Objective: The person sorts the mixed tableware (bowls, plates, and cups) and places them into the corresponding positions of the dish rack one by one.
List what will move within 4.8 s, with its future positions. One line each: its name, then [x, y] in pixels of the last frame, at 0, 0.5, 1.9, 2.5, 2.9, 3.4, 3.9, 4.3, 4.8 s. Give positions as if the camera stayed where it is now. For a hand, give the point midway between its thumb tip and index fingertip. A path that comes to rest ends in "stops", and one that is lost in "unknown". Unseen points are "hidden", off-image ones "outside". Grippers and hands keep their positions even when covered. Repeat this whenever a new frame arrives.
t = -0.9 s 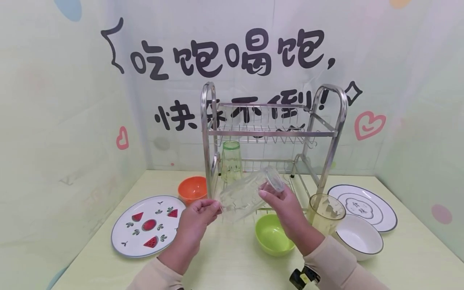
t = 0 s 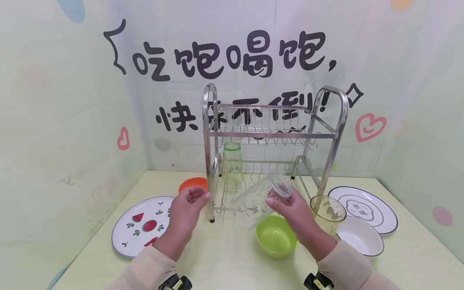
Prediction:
clear colorless plastic cup: [261, 198] [263, 196] [270, 181] [268, 179] [265, 178] [264, 179] [260, 182] stops
left hand: [202, 192] [200, 183] [205, 165] [208, 166] [209, 167] stops
right hand: [262, 194] [266, 190] [268, 174] [264, 173] [262, 171] [260, 171] [256, 172] stops

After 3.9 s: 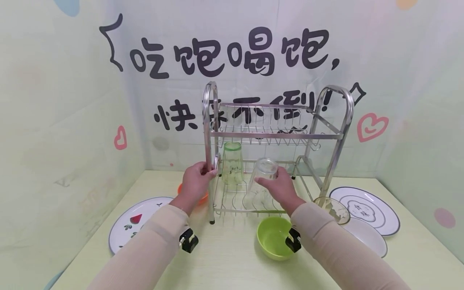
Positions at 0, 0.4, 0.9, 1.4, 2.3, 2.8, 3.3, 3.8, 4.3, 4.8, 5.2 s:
clear colorless plastic cup: [262, 183] [260, 185] [259, 184] [259, 184] [259, 184] [259, 183] [259, 180] [260, 177] [260, 175] [260, 172] [261, 170]

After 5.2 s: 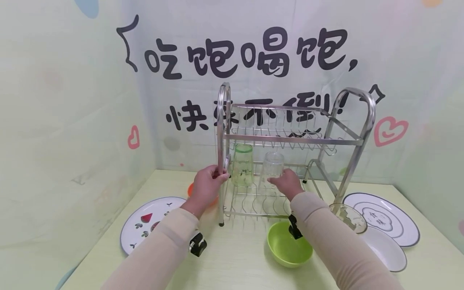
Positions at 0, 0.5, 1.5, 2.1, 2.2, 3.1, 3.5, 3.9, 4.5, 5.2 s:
left hand: [222, 175] [222, 175] [222, 176] [222, 176] [222, 176] [222, 176] [222, 177] [222, 176] [221, 178] [215, 183]
right hand: [267, 176] [268, 176] [271, 171] [270, 170] [270, 170] [270, 169] [270, 168] [270, 169] [273, 169] [276, 168]

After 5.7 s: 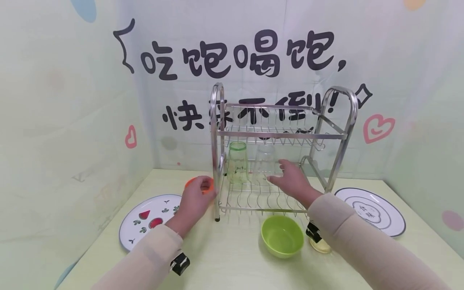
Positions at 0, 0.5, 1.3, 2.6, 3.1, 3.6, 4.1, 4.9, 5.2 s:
amber translucent plastic cup: [324, 238] [324, 238] [324, 238] [324, 238] [336, 226] [336, 225] [335, 225] [332, 216] [327, 211]
left hand: [209, 185] [214, 193] [225, 201] [233, 209] [239, 215] [245, 218] [252, 222] [257, 220] [260, 217]
right hand: [267, 168] [271, 171] [298, 177] [330, 198] [329, 202] [331, 204] [330, 203] [320, 193] [315, 188]

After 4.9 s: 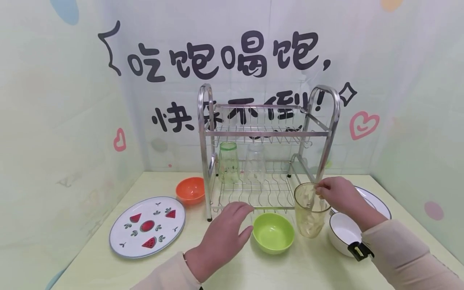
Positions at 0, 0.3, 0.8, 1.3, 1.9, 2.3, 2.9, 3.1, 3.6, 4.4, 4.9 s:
amber translucent plastic cup: [312, 210] [305, 206] [292, 202] [283, 204] [273, 205] [270, 205] [266, 203] [264, 202] [260, 196] [252, 186] [251, 184]
left hand: [246, 219] [249, 216] [261, 209] [267, 210] [265, 216] [262, 220] [257, 219] [257, 217] [250, 212] [234, 196] [228, 192]
right hand: [308, 190] [302, 185] [287, 182] [276, 183] [266, 184] [264, 183] [258, 183] [255, 182] [258, 174] [272, 179] [269, 188]

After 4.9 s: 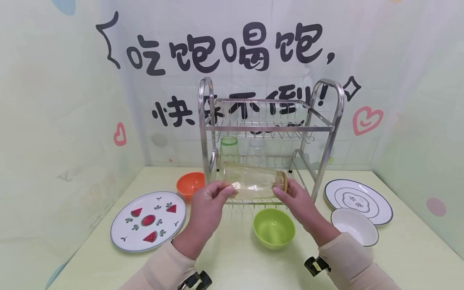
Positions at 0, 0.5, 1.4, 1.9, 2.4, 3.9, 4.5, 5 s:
amber translucent plastic cup: [252, 180] [251, 179] [256, 174] [258, 172] [260, 170] [275, 170] [280, 168] [285, 167]
left hand: [228, 189] [226, 185] [232, 186] [235, 186] [236, 186] [201, 167] [199, 162] [201, 161]
right hand: [270, 184] [258, 185] [263, 168] [265, 168] [268, 166] [279, 163] [280, 165] [283, 162]

